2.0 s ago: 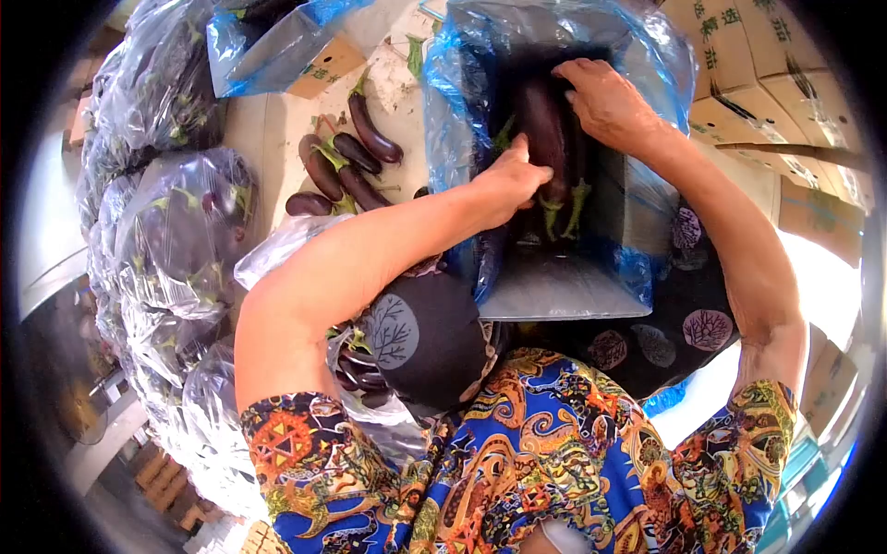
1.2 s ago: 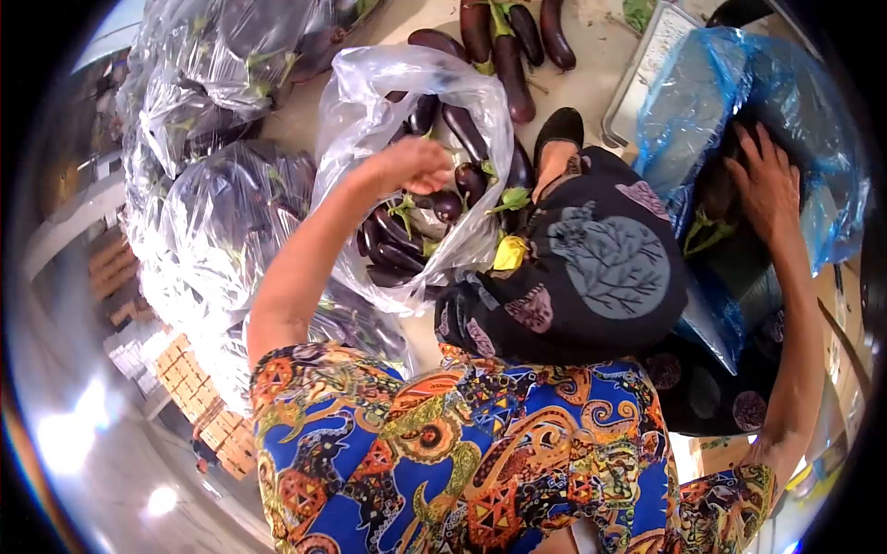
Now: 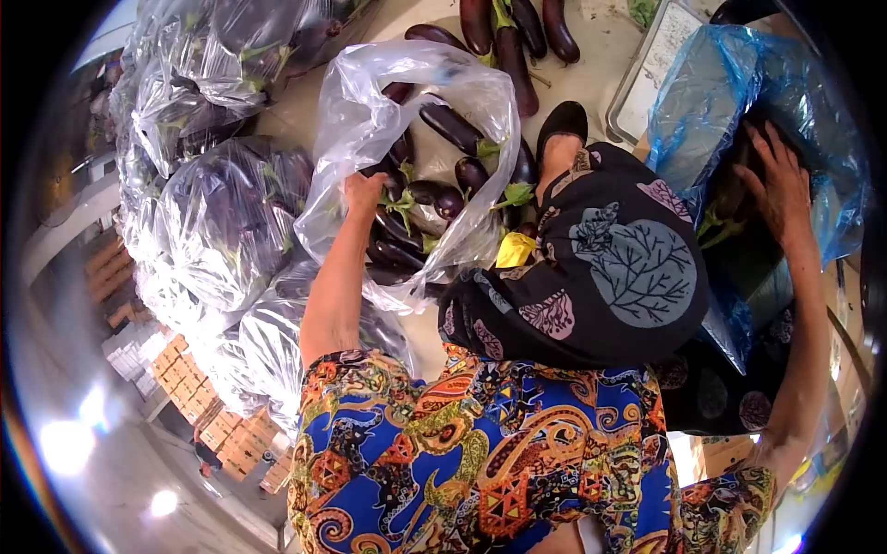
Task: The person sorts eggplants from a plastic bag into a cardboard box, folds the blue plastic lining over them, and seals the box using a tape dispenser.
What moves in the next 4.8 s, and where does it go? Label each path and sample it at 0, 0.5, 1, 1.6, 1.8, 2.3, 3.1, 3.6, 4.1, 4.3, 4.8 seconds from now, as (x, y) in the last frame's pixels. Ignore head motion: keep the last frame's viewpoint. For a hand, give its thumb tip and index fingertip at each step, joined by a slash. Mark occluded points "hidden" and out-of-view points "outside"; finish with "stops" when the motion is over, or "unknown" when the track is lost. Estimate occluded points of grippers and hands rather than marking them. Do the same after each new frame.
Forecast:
clear plastic bag of eggplants: (413, 173) (397, 171) (426, 176) (426, 176) (426, 176) (426, 176) (426, 176) (426, 176) (391, 197) (400, 173) (393, 194)
cardboard box: (741, 215) (741, 215) (741, 215) (741, 215) (741, 215) (741, 215) (741, 215) (741, 215) (746, 182) (744, 167) (765, 156)
long purple eggplant: hidden hidden (398, 151) (356, 176) (521, 49) (739, 121) (708, 130) stops
left hand: (385, 177)/(365, 172) (324, 117)/(332, 106) (390, 163)/(365, 171) (310, 168)/(377, 146) outside/(555, 3) (787, 130)/(752, 59) (714, 146)/(730, 121) (533, 73)/(539, 72) (348, 159)/(345, 152) (377, 166)/(374, 154) (494, 265)/(498, 251)
right hand: (749, 168)/(752, 125) (755, 166)/(755, 127) (758, 169)/(760, 129) (745, 175)/(756, 134) (740, 174)/(751, 130) (740, 171)/(749, 136) (739, 169)/(755, 142) (715, 193)/(732, 142) (716, 294)/(695, 256) (724, 306)/(700, 272) (732, 309)/(726, 275)

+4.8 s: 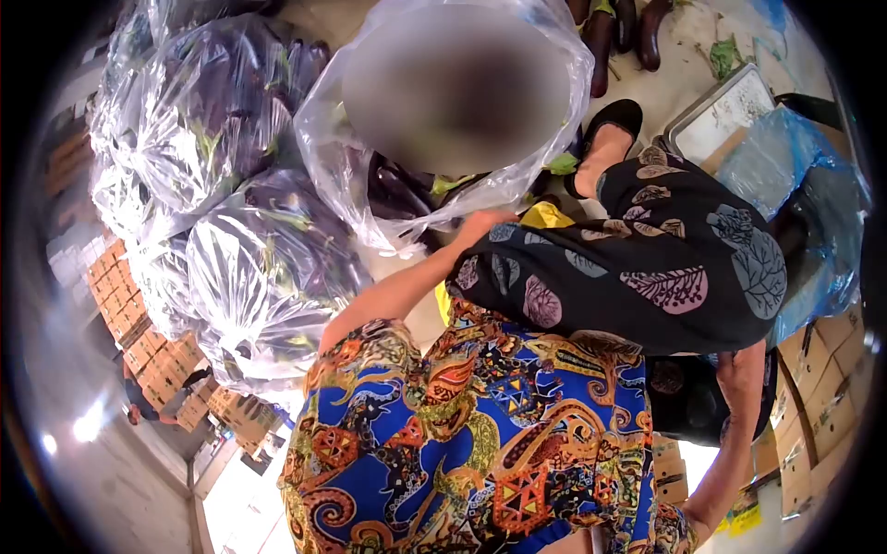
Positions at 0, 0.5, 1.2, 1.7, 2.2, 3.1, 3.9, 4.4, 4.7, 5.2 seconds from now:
clear plastic bag of eggplants: (443, 132) (491, 84) stops
cardboard box: (790, 242) (801, 260) (798, 261) (798, 261) (794, 256) (793, 248) (810, 307) (818, 326) (820, 316) (818, 305)
plump purple eggplant: hidden hidden (399, 203) (399, 203) (399, 203) (378, 209) outside hidden (826, 319) (783, 298)
glossy dark eggplant: (528, 138) (528, 138) (532, 124) (483, 73) (504, 66) stops
left hand: (507, 235)/(514, 223) (500, 167)/(483, 148) (540, 133)/(517, 115) (440, 59)/(467, 38) (447, 44)/(446, 44) (394, 189)/(371, 179) outside (840, 335)/(849, 275) (788, 323)/(805, 267) (759, 307)/(765, 260)
right hand: (724, 346)/(728, 317) (732, 359)/(741, 332) (732, 356)/(738, 329) (728, 349)/(733, 327) (728, 354)/(736, 325) (734, 352)/(748, 323) (735, 354)/(761, 326) (745, 369)/(767, 345) (745, 365)/(765, 343) (740, 357)/(758, 339)

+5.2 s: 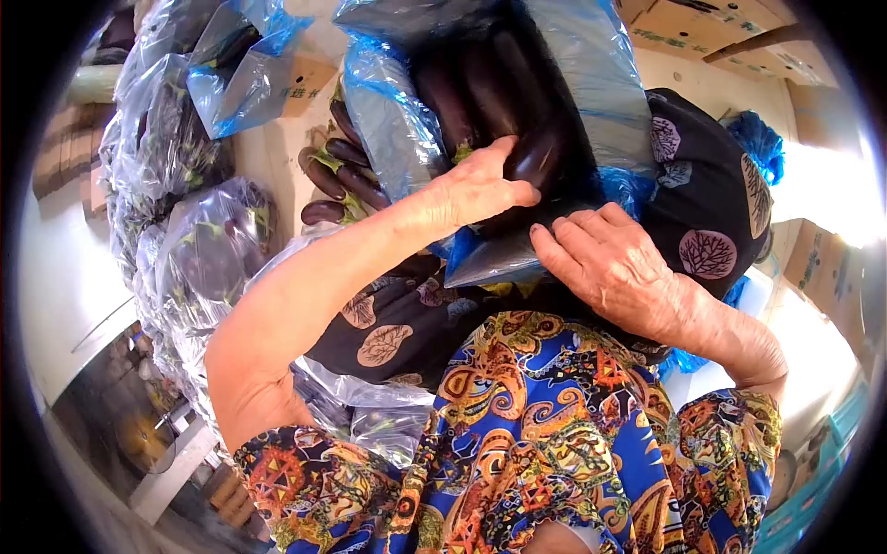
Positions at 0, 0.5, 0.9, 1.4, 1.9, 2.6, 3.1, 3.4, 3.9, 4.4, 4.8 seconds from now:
cardboard box: (502, 138) (503, 151) (492, 143) (526, 134) stops
plump purple eggplant: (535, 163) (541, 166) (534, 168) (513, 199) stops
glossy dark eggplant: (356, 285) (356, 285) (356, 285) (356, 285) (356, 285) (335, 293) (503, 157) (568, 141) (547, 161) (558, 163) (558, 163)
long dark eggplant: (362, 272) (362, 272) (362, 272) (362, 272) (362, 272) hidden hidden hidden (375, 250) (259, 308) (511, 196)
left hand: (543, 201)/(528, 146) (531, 210)/(518, 132) (529, 204)/(532, 135) (331, 295)/(339, 292) (378, 313)/(364, 324) (356, 307)/(319, 293) (323, 147)/(262, 118) (374, 270)/(374, 262) (386, 255)/(391, 255) (297, 353)/(262, 288) (497, 125)/(559, 59)
right hand: (571, 265)/(554, 236) (559, 272)/(558, 259) (557, 267)/(551, 255) (570, 290)/(530, 268) (519, 286)/(496, 239) (488, 151)/(482, 140) (471, 123)/(451, 58) (549, 113)/(562, 50) (545, 110)/(513, 54) (378, 97)/(370, 84) (551, 165)/(505, 119)

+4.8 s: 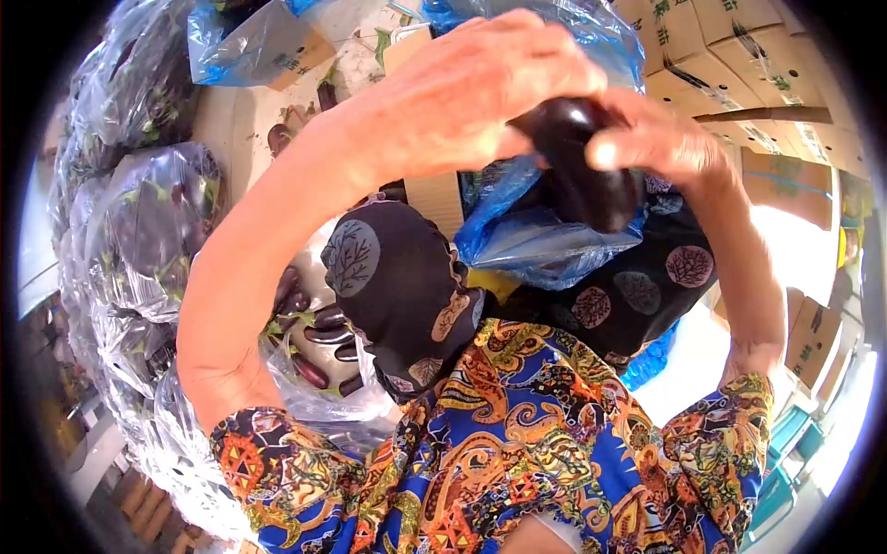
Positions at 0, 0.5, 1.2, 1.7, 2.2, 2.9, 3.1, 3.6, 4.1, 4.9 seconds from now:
blue plastic box liner: (552, 173) (539, 132) (515, 138) (521, 139) (528, 140) (531, 142) (537, 148) (534, 153) (567, 126) (560, 119)
glossy dark eggplant: (571, 166) (571, 166) (571, 166) (571, 166) (541, 164) (566, 164) (581, 143) stops
long dark eggplant: (582, 159) (700, 176) (533, 146) (478, 161) (483, 163) (483, 163) (495, 154) (521, 156) stops
left hand: (542, 121)/(615, 85) (514, 84)/(579, 54) (322, 103)/(327, 91) (336, 114)/(340, 109) (356, 133)/(359, 127) (365, 139)/(368, 134) (371, 141)/(374, 140) (346, 134)/(350, 122) (299, 149)/(301, 137) (355, 96)/(361, 94)
right hand: (593, 154)/(536, 122) (708, 137)/(682, 121) (509, 130)/(548, 88) (474, 147)/(508, 90) (507, 130)/(549, 117) (522, 122)/(525, 67) (484, 151)/(498, 74) (490, 160)/(492, 90) (653, 57)/(661, 27) (633, 54)/(638, 35)

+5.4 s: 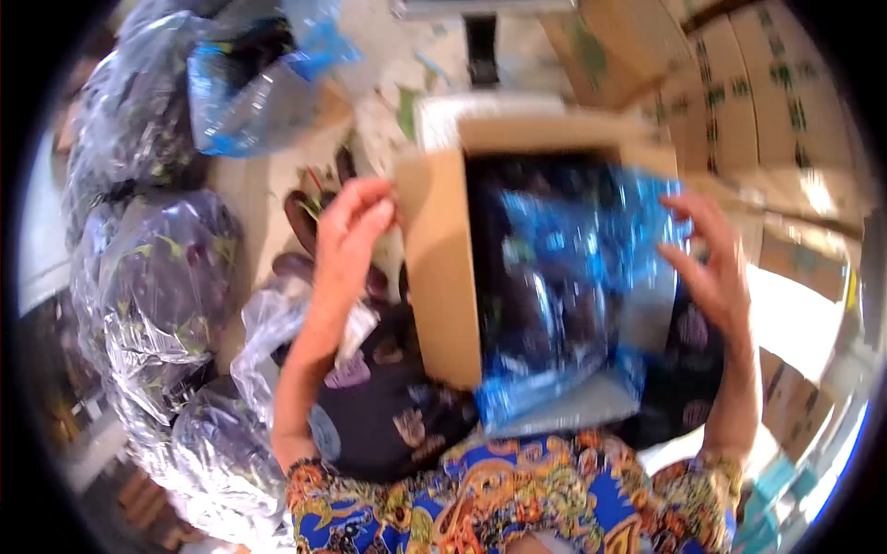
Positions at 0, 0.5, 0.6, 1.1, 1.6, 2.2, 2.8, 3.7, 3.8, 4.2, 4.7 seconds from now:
blue plastic box liner: (575, 291) (587, 303) (596, 314) (532, 289) (592, 304) (578, 241) (575, 248) (551, 354) (554, 317) (567, 297) (565, 264)
glossy dark eggplant: (591, 326) (591, 326) (591, 326) (586, 303) (599, 362) (567, 405) (548, 339) (329, 277) (311, 282) (333, 297) (295, 309)
long dark eggplant: (532, 316) (532, 316) (532, 316) (532, 316) (532, 316) (532, 316) (532, 316) (532, 316) (532, 316) (540, 317) (554, 319)
left hand: (386, 206)/(392, 190) (551, 376)/(590, 354) (523, 353)/(542, 348) (390, 258)/(399, 239) (618, 447)/(602, 284) (519, 487)/(594, 331) (514, 438)/(551, 264) (344, 298)/(334, 255) (327, 309)/(313, 258) (348, 331)/(333, 296) (258, 312)/(294, 280)
right hand: (666, 257)/(668, 205) (639, 243)/(642, 236) (673, 223)/(677, 220) (563, 297)/(590, 223) (632, 424)/(668, 214) (702, 212)/(692, 197) (605, 308)/(616, 295) (392, 281)/(389, 271) (387, 231)/(394, 211) (553, 325)/(562, 287) (568, 277)/(524, 257)

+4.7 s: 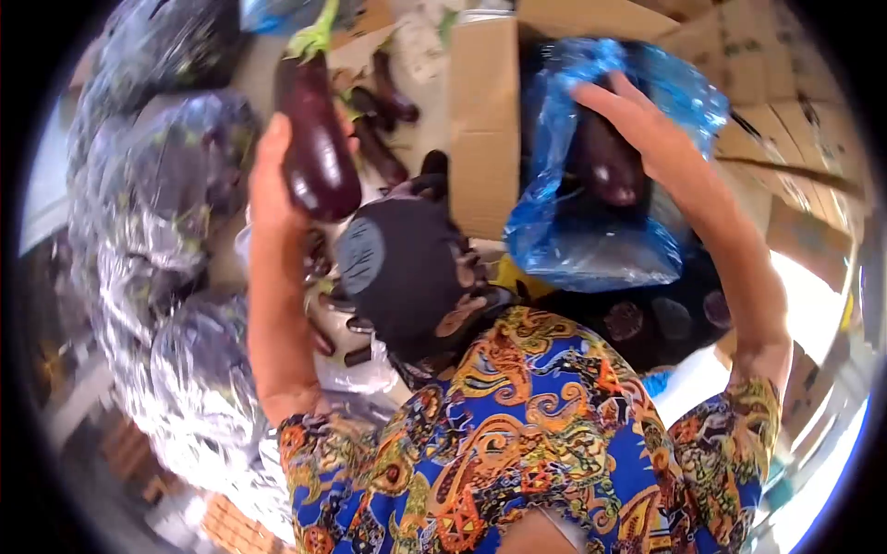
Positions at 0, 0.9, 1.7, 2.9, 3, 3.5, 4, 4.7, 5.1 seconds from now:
clear plastic bag of eggplants: (319, 305) (319, 305) (319, 305) (319, 305) (319, 305) (319, 305) (319, 305) (305, 285) (294, 281)
glossy dark eggplant: (316, 136) (622, 149) (574, 73) hidden hidden hidden hidden hidden hidden
long dark eggplant: (607, 155) (679, 123) (630, 142) (599, 133) (598, 124) hidden hidden hidden hidden
left hand: (278, 118)/(324, 101) (633, 97)/(599, 77) (597, 30)/(570, 30) (347, 292)/(343, 288) (371, 303)/(366, 299) (407, 306)/(399, 292) (383, 307)/(373, 286) (196, 292)/(199, 291) (238, 227)/(243, 221)
right hand: (615, 132)/(574, 100) (675, 121)/(671, 82) (620, 162)/(627, 116) (603, 117)/(610, 78) (603, 115)/(611, 76) (614, 101)/(620, 67) (602, 98)/(610, 51) (603, 87)/(613, 52) (598, 88)/(602, 46)

